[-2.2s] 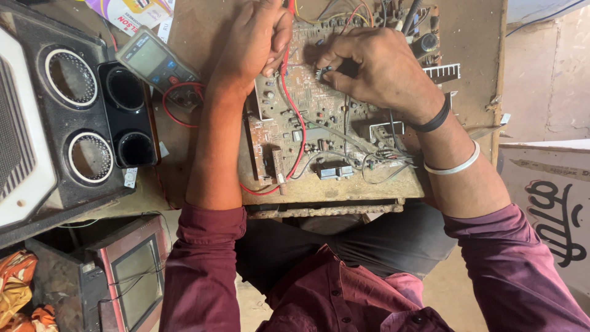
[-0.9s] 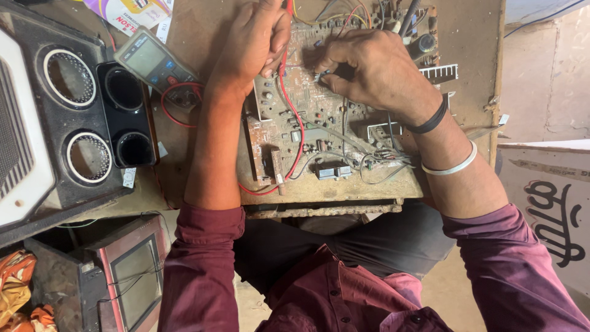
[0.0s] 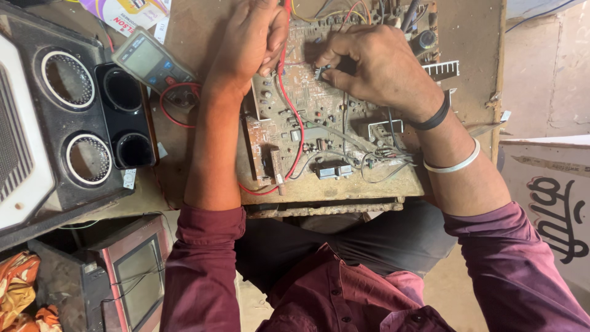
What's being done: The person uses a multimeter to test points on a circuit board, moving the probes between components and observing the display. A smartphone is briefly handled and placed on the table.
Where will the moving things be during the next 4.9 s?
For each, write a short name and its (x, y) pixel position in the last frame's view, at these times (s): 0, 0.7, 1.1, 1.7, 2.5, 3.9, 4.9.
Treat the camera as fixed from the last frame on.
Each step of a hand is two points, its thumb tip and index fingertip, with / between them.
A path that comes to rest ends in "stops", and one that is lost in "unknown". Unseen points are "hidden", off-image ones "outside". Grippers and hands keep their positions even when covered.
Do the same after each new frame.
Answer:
small wired electronic component: (322, 70) (320, 72) (323, 72) (321, 73) (324, 74) (336, 72) (317, 71)
left hand: outside/(270, 45) outside/(271, 47) outside/(269, 48) outside/(268, 47) outside/(269, 47) outside/(253, 53) outside/(261, 46)
right hand: (325, 73)/(325, 62) (310, 74)/(311, 59) (318, 73)/(319, 60) (323, 77)/(324, 63) (324, 76)/(322, 65) (331, 83)/(337, 68) (318, 72)/(320, 61)

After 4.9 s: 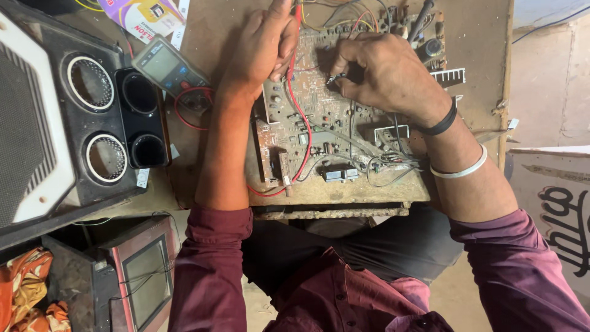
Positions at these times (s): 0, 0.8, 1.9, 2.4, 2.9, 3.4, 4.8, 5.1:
left hand: outside/(281, 54) (286, 7)/(280, 51) (281, 7)/(279, 53) (281, 6)/(279, 54) (282, 5)/(280, 52) (280, 6)/(278, 52) (284, 5)/(280, 53) (286, 7)/(279, 53)

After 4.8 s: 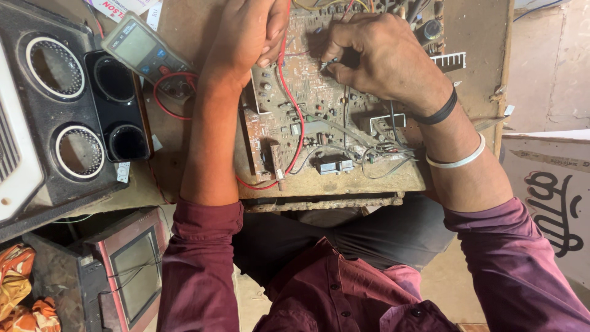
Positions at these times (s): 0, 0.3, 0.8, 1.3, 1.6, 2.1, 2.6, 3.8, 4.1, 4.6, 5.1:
right hand: (329, 68)/(333, 56) (332, 67)/(331, 58) (337, 65)/(336, 53) (337, 64)/(336, 53) (336, 66)/(336, 54) (336, 66)/(335, 54) (337, 64)/(339, 54) (338, 63)/(338, 55) (339, 63)/(336, 55) (340, 64)/(337, 55) (341, 71)/(339, 55)

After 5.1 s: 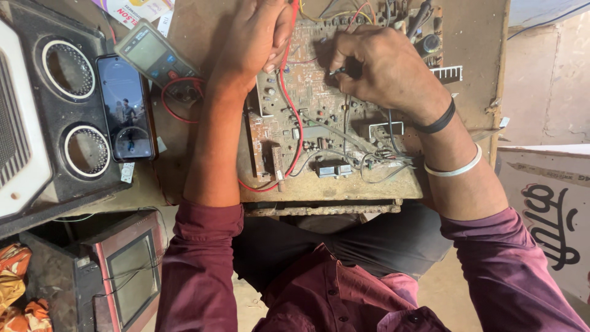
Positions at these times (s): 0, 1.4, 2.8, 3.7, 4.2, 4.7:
right hand: (341, 78)/(339, 64) (340, 76)/(341, 65) (341, 68)/(335, 56) (339, 67)/(337, 54) (339, 65)/(336, 55) (337, 73)/(327, 51)

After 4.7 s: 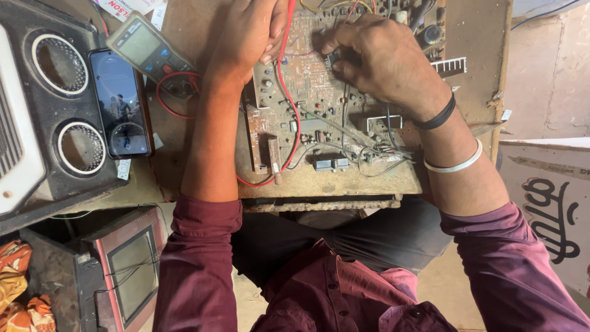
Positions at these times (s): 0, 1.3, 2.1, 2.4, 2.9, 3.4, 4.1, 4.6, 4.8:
left hand: outside/(270, 32) outside/(281, 36) outside/(285, 31) outside/(285, 36) outside/(279, 38) outside/(280, 40) (285, 7)/(283, 42) (288, 10)/(284, 40) (285, 3)/(283, 39)
right hand: (336, 68)/(325, 45) (338, 64)/(331, 49) (340, 62)/(335, 52) (338, 64)/(331, 48) (338, 59)/(332, 46) (340, 67)/(336, 54) (332, 70)/(319, 61) (335, 68)/(319, 61) (336, 71)/(325, 61)

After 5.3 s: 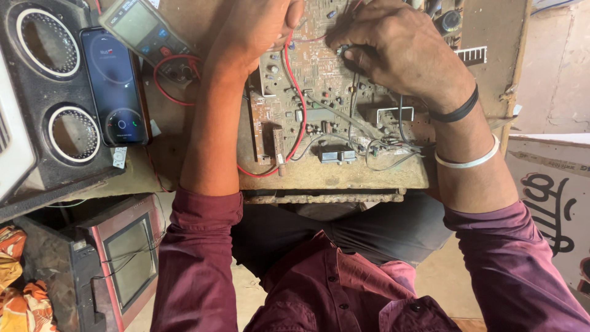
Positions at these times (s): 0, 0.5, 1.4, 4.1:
small wired electronic component: (343, 50) (333, 57) (332, 53) (348, 41)
left hand: outside/(290, 21) outside/(268, 4) (173, 131)/(115, 120) unknown
right hand: (346, 56)/(329, 43) (340, 58)/(321, 53) (341, 60)/(327, 52) (360, 47)/(355, 38)

